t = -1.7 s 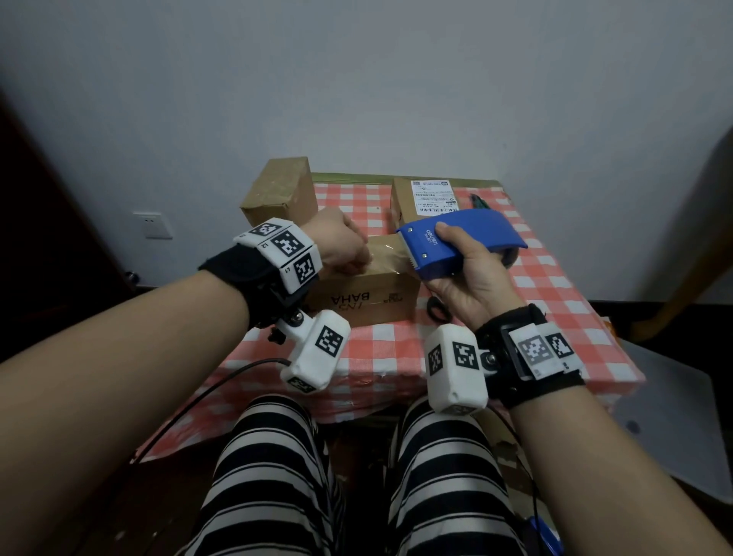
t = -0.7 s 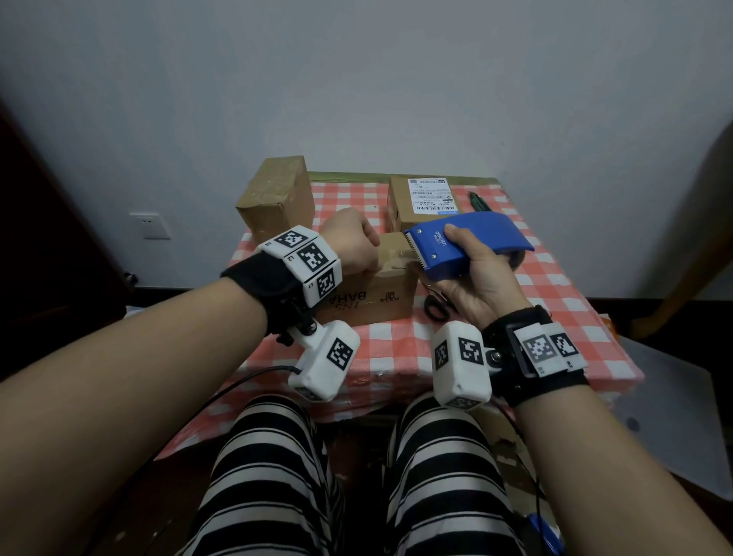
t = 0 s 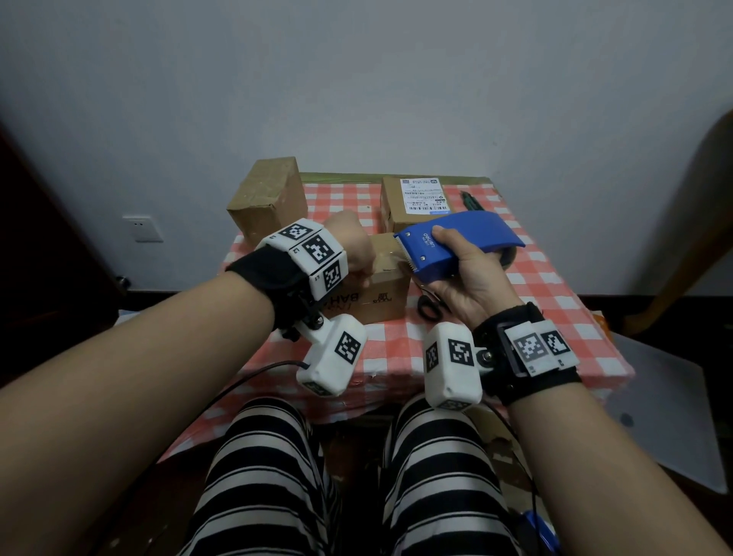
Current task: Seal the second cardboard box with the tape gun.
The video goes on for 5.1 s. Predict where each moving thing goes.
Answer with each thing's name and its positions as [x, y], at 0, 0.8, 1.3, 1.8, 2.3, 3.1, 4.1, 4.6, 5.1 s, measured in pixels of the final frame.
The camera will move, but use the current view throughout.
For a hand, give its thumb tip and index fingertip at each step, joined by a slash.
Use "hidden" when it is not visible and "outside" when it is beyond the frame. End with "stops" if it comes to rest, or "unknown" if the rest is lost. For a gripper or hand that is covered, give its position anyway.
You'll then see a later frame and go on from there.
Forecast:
blue tape gun: [458, 243] [457, 242] [459, 236] [456, 225] [450, 219] [461, 233] [459, 247] stops
cardboard box printed BAHA: [364, 283] [357, 288] [356, 287] [359, 285] [358, 286] [356, 286] [355, 284] [355, 286] [350, 289]
left hand: [370, 267]/[366, 259] [377, 269]/[385, 253] [376, 268]/[381, 247] [375, 270]/[381, 252] [371, 271]/[383, 246] [374, 265]/[389, 254] [375, 263]/[385, 261] [386, 271]/[389, 261] [393, 279]/[390, 262]
right hand: [428, 232]/[451, 225] [427, 232]/[439, 229] [430, 228]/[443, 223] [426, 219]/[443, 206] [418, 215]/[443, 198] [429, 228]/[449, 216] [427, 239]/[445, 235] [428, 240]/[435, 238] [430, 238]/[438, 239]

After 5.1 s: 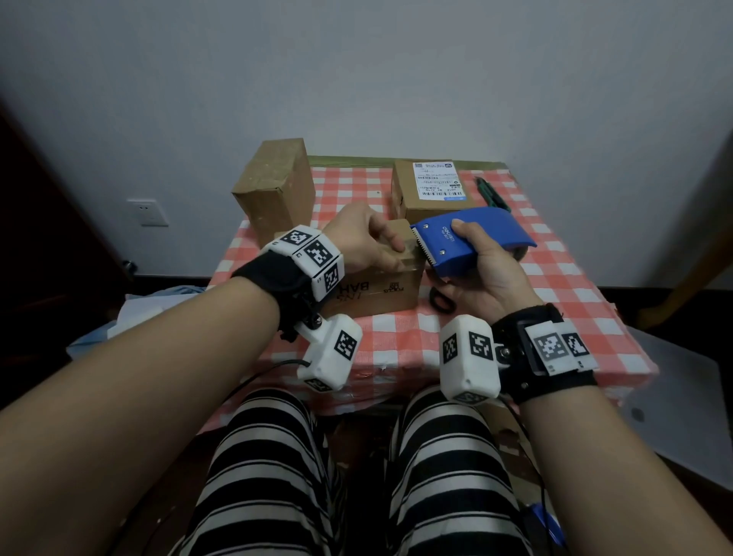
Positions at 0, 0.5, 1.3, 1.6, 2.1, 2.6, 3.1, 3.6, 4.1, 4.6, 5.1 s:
blue tape gun: [473, 238] [470, 240] [501, 230] [499, 222] [499, 227] [505, 225] [499, 210] [533, 238] [525, 245] [554, 228] [552, 187]
left hand: [406, 268]/[402, 250] [413, 263]/[406, 240] [421, 263]/[418, 238] [420, 262]/[416, 239] [420, 263]/[414, 238] [437, 256]/[418, 242] stops
right hand: [445, 226]/[454, 227] [454, 217]/[452, 228] [467, 219]/[475, 221] [459, 222]/[497, 209] [472, 215]/[481, 218] [463, 225]/[514, 215] [444, 223]/[511, 186] [517, 227]/[565, 237] [525, 235]/[530, 245] [554, 214]/[573, 226] [512, 221]/[535, 188]

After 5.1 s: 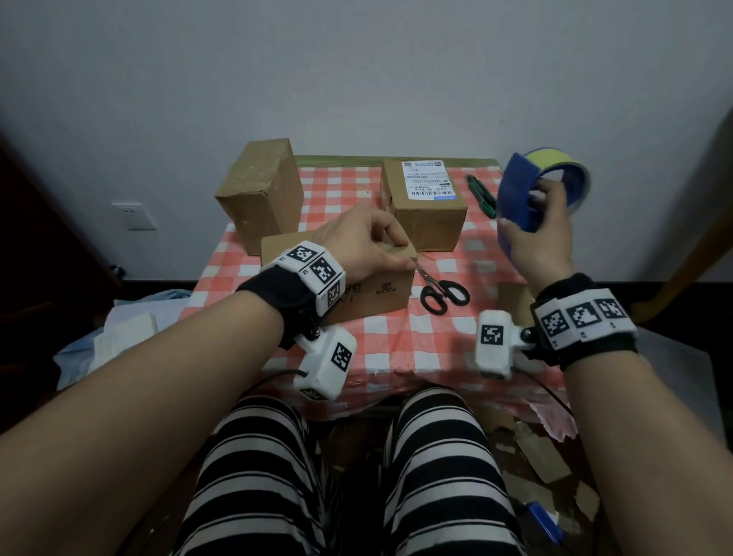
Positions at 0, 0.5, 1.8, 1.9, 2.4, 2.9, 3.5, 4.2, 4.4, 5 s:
blue tape gun: [541, 187] [477, 244] [506, 253] stops
left hand: [424, 262]/[403, 247] [425, 263]/[406, 248] [391, 265]/[396, 237] [390, 266]/[395, 238] [391, 264]/[395, 238] [392, 266]/[394, 239] [392, 265]/[394, 239] [378, 272]/[389, 239] stops
right hand: [502, 221]/[525, 187] [490, 278]/[463, 257] [419, 247]/[418, 252] [414, 255]/[413, 253] [410, 259]/[415, 256] [410, 262]/[412, 250] [412, 267]/[416, 255] [378, 277]/[388, 239] [412, 280]/[398, 239] [406, 269]/[404, 240]

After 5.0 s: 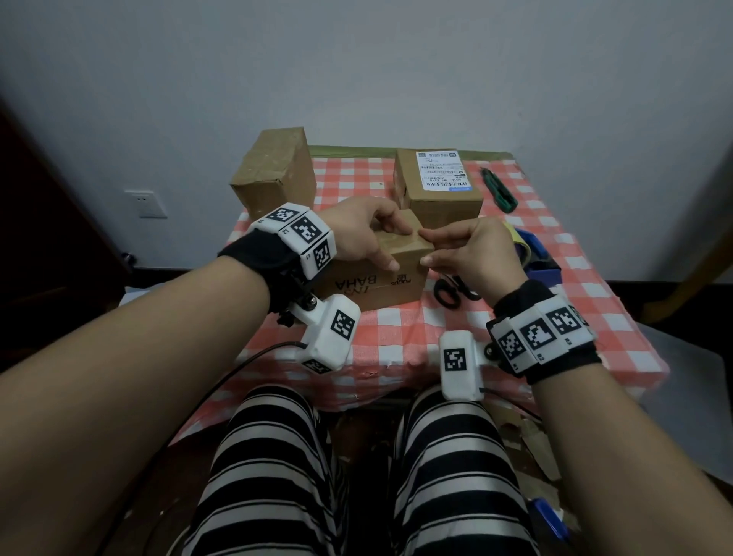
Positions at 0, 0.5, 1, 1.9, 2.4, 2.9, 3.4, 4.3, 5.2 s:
cardboard box printed BAHA: [365, 266] [366, 266] [355, 266] [348, 243] [334, 157] [367, 139] [341, 166] [354, 184] [347, 218]
cardboard box with red-marked label and number sticker: [275, 173] [275, 173] [275, 173] [275, 173] [275, 173] [275, 173] [275, 177] [291, 182] [319, 125]
left hand: [400, 264]/[411, 230] [387, 260]/[399, 225] [347, 263]/[348, 215] [340, 257]/[325, 212] [294, 123]/[323, 175] [253, 147]/[249, 155] [291, 177]/[276, 173] [299, 182]/[284, 183] [289, 162]/[305, 151]
right hand: [422, 261]/[421, 232] [441, 236]/[427, 224] [423, 263]/[419, 227] [433, 202]/[441, 194] [375, 144]/[345, 179] [396, 138]/[382, 147] [365, 173]/[355, 186] [381, 212]/[370, 179] [333, 187]/[355, 142]

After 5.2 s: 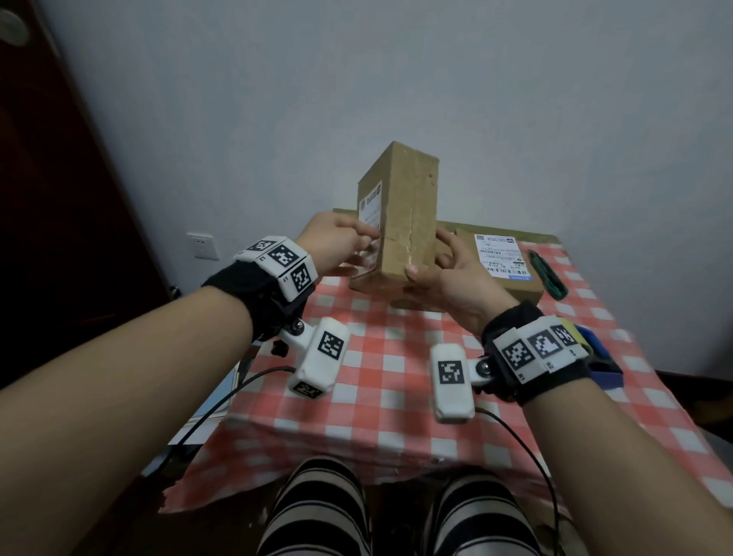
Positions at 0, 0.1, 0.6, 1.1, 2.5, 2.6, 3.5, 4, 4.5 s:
cardboard box with red-marked label and number sticker: [396, 217] [388, 221] [401, 225] [389, 259] [396, 290] [393, 290] [392, 297] [396, 296] [432, 245]
left hand: [365, 247]/[381, 239] [377, 248]/[368, 240] [397, 266]/[360, 230] [355, 296]/[374, 274] [371, 313]/[384, 286] [367, 315]/[382, 285] [362, 319]/[383, 294] [372, 317]/[383, 292] [390, 283]/[392, 223]
right hand: [403, 273]/[424, 230] [410, 277]/[429, 232] [426, 275]/[422, 253] [425, 309]/[428, 260] [445, 261]/[433, 243] [439, 276]/[430, 249] [448, 257]/[426, 255] [445, 247]/[434, 240] [461, 266]/[450, 255]

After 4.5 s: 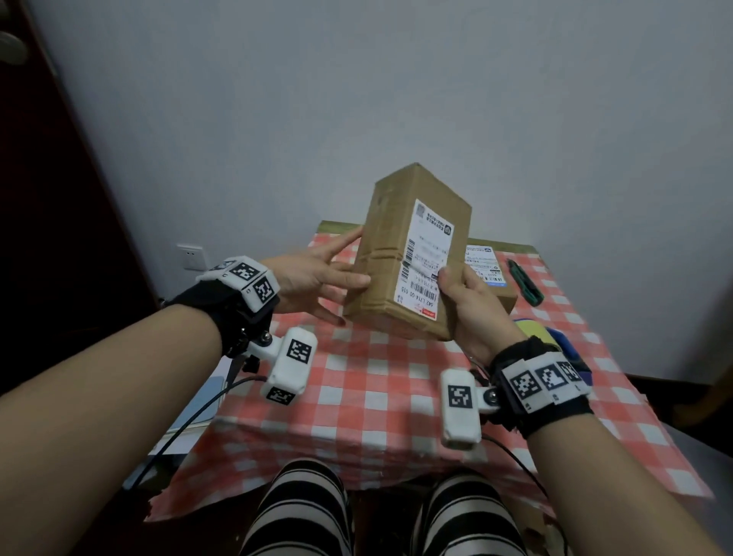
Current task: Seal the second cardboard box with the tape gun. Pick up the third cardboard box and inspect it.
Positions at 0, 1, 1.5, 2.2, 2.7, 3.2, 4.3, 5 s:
cardboard box printed BAHA: hidden [399, 282] [401, 268] [412, 271] [412, 271] [412, 271] [412, 271] hidden
cardboard box with red-marked label and number sticker: [410, 252] [340, 233] [344, 262] [368, 259] [374, 261] stops
cardboard box with blue-marked label: [488, 275] [488, 275] [488, 275] [470, 279] [468, 283] [468, 277] [450, 252] [441, 294]
left hand: [371, 287]/[374, 232] [326, 225]/[336, 237] [324, 270]/[327, 266] [353, 252]/[356, 236] [419, 254]/[412, 254] [423, 259]/[412, 265] [414, 199]/[410, 223] [362, 299]/[378, 290]
right hand: [439, 272]/[429, 262] [387, 266]/[385, 250] [406, 284]/[407, 268] [473, 268]/[486, 252] [475, 285]/[480, 290] [478, 275]/[504, 278] [495, 268]/[486, 248] [498, 321]/[506, 281]

